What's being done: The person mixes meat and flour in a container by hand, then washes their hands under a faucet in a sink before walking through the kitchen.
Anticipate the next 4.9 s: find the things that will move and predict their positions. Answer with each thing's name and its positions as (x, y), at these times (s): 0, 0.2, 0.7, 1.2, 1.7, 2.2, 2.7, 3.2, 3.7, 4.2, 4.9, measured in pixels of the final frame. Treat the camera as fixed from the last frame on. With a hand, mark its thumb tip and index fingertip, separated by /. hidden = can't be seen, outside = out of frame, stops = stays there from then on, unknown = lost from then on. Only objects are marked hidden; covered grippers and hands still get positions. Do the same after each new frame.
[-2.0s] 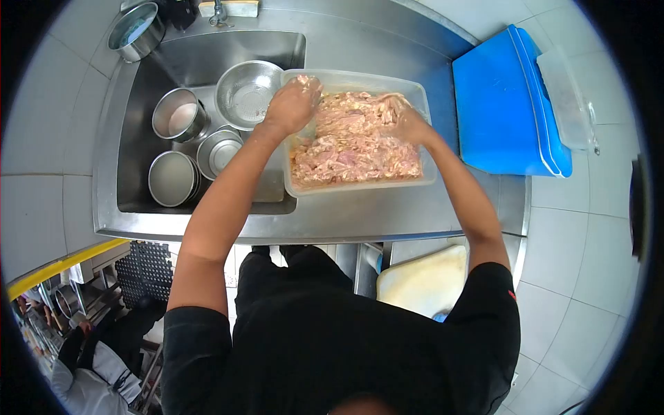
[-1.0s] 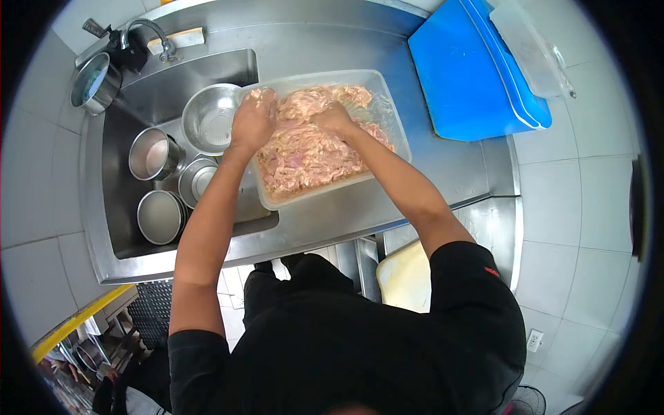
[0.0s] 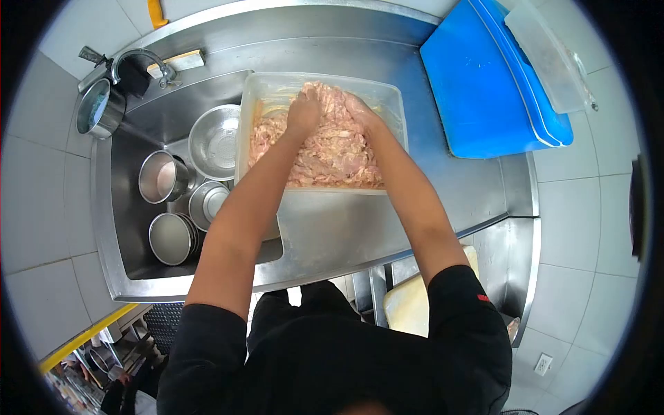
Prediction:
raw chicken pieces: (327, 143) (325, 142) (321, 154) (299, 154) (318, 152) (331, 151) (335, 153) (327, 155) (312, 152) (320, 161) (306, 158)
clear rectangular plastic tub: (325, 135) (323, 136) (322, 139) (315, 134) (321, 140) (325, 142) (322, 149) (322, 149) (322, 149) (322, 149) (317, 145)
left hand: (319, 100)/(309, 95) (304, 81)/(310, 96) (284, 154)/(271, 151) (286, 158)/(277, 166) (285, 149)/(273, 142) (326, 108)/(327, 112) (344, 113)/(334, 114) (297, 164)/(273, 157) (281, 95)/(289, 101) (317, 191)/(316, 168) (279, 179)/(271, 166)
right hand: (340, 93)/(334, 101) (337, 90)/(322, 100) (361, 151)/(355, 144) (248, 114)/(254, 111) (346, 161)/(344, 143) (333, 116)/(344, 126) (341, 115)/(335, 111) (357, 126)/(362, 129) (305, 94)/(298, 108) (355, 169)/(351, 161) (280, 112)/(290, 109)

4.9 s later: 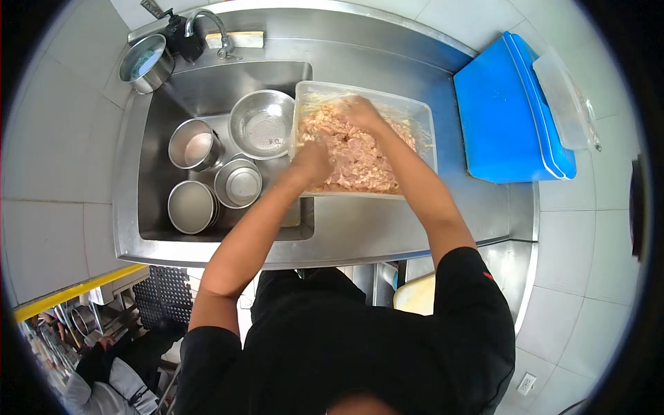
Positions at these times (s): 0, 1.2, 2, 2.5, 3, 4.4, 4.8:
raw chicken pieces: (353, 150) (358, 155) (379, 150) (363, 156) (367, 151) (360, 156) (356, 141)
left hand: (329, 163)/(322, 150) (357, 120)/(343, 131) (385, 113)/(366, 116) (354, 130)/(340, 130) (375, 127)/(354, 136) (332, 120)/(321, 121) (347, 84)/(347, 100)
right hand: (336, 106)/(342, 106) (362, 126)/(361, 122) (390, 110)/(386, 101) (387, 161)/(384, 147) (379, 129)/(380, 133) (392, 128)/(399, 132) (371, 93)/(361, 98)

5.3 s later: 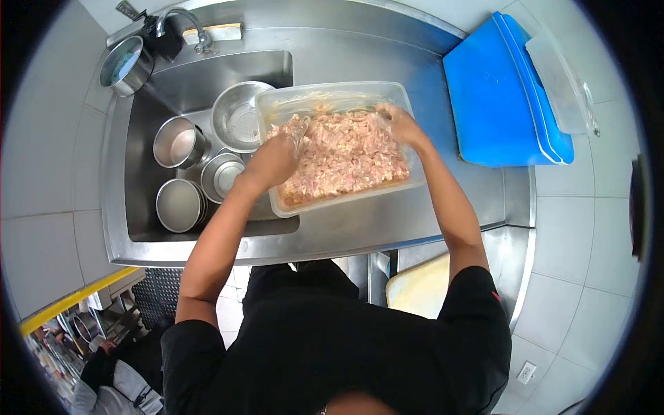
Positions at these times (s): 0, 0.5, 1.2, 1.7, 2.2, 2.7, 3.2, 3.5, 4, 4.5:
raw chicken pieces: (342, 156) (329, 157) (345, 155) (348, 154) (342, 157) (338, 149) (348, 143) (356, 141) (344, 144) (342, 145)
clear rectangular plastic tub: (341, 145) (338, 145) (352, 148) (351, 147) (356, 151) (354, 149) (353, 148) stops
left hand: (304, 146)/(302, 131) (293, 150)/(292, 140) (313, 149)/(298, 144) (312, 148)/(302, 139) (319, 141)/(304, 134) (334, 175)/(311, 185) (342, 130)/(359, 140) (361, 101)/(375, 108) (325, 181)/(334, 152) (333, 177)/(310, 175)
right hand: (370, 120)/(370, 115) (284, 135)/(279, 128) (347, 130)/(350, 125) (382, 143)/(382, 135) (335, 164)/(336, 139) (383, 170)/(379, 156) (369, 126)/(345, 136) (376, 109)/(375, 108) (359, 171)/(349, 159) (391, 171)/(390, 165)

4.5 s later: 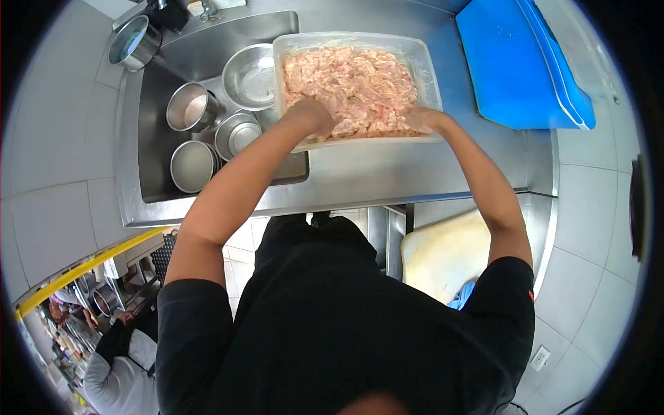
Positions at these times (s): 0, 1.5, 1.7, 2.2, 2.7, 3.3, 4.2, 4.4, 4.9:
left hand: (340, 120)/(318, 121) (339, 110)/(332, 102) (338, 123)/(324, 119) (359, 106)/(362, 115) (352, 74)/(347, 73) (340, 110)/(316, 117) (354, 74)/(353, 72) (358, 51)/(364, 41) (335, 107)/(312, 100)
right hand: (404, 119)/(404, 115) (382, 79)/(392, 77) (392, 105)/(403, 103) (369, 104)/(369, 116) (363, 65)/(368, 66) (389, 114)/(397, 103) (372, 68)/(364, 69) (367, 55)/(360, 52) (390, 104)/(396, 88)

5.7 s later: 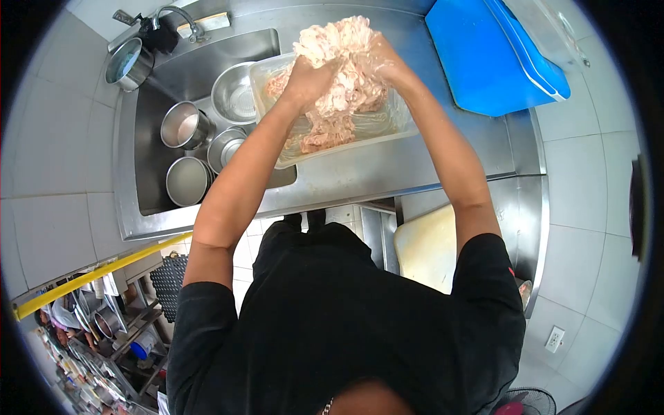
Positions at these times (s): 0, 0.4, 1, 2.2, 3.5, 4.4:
raw chicken pieces: (336, 78) (324, 104) (326, 101) (323, 101) (326, 96) (328, 95)
left hand: (338, 61)/(339, 58) (326, 105)/(321, 95) (331, 128)/(306, 128) (315, 141)/(303, 138) (327, 66)/(324, 77) (331, 114)/(329, 98)
right hand: (349, 55)/(342, 47) (357, 90)/(357, 91) (343, 114)/(348, 121) (365, 110)/(383, 119) (347, 58)/(346, 67) (346, 99)/(345, 100)

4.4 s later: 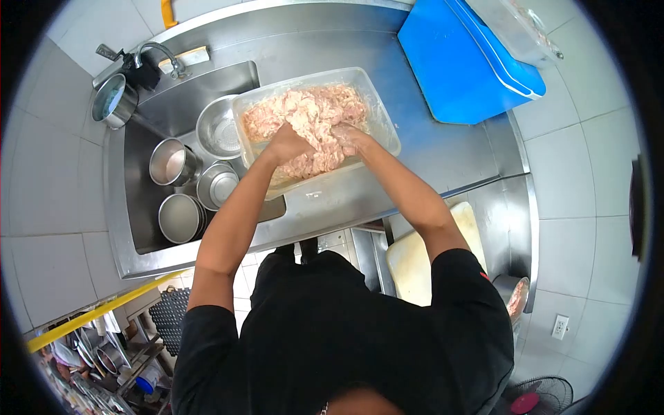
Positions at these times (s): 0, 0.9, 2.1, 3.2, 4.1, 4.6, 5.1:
raw chicken pieces: (309, 127) (315, 127) (329, 97) (315, 118) (307, 127) (306, 130) (317, 122)
clear rectangular plastic tub: (315, 130) (315, 131) (315, 131) (306, 115) stops
left hand: (314, 146)/(310, 130) (303, 109)/(290, 104) (316, 63)/(326, 62) (299, 69)/(304, 79) (280, 108)/(277, 114) (269, 111)/(268, 116) (288, 105)/(280, 111)
right hand: (327, 129)/(326, 129) (339, 110)/(333, 102) (356, 62)/(346, 56) (324, 70)/(317, 79) (306, 86)/(314, 86) (283, 102)/(283, 98) (337, 93)/(337, 87)

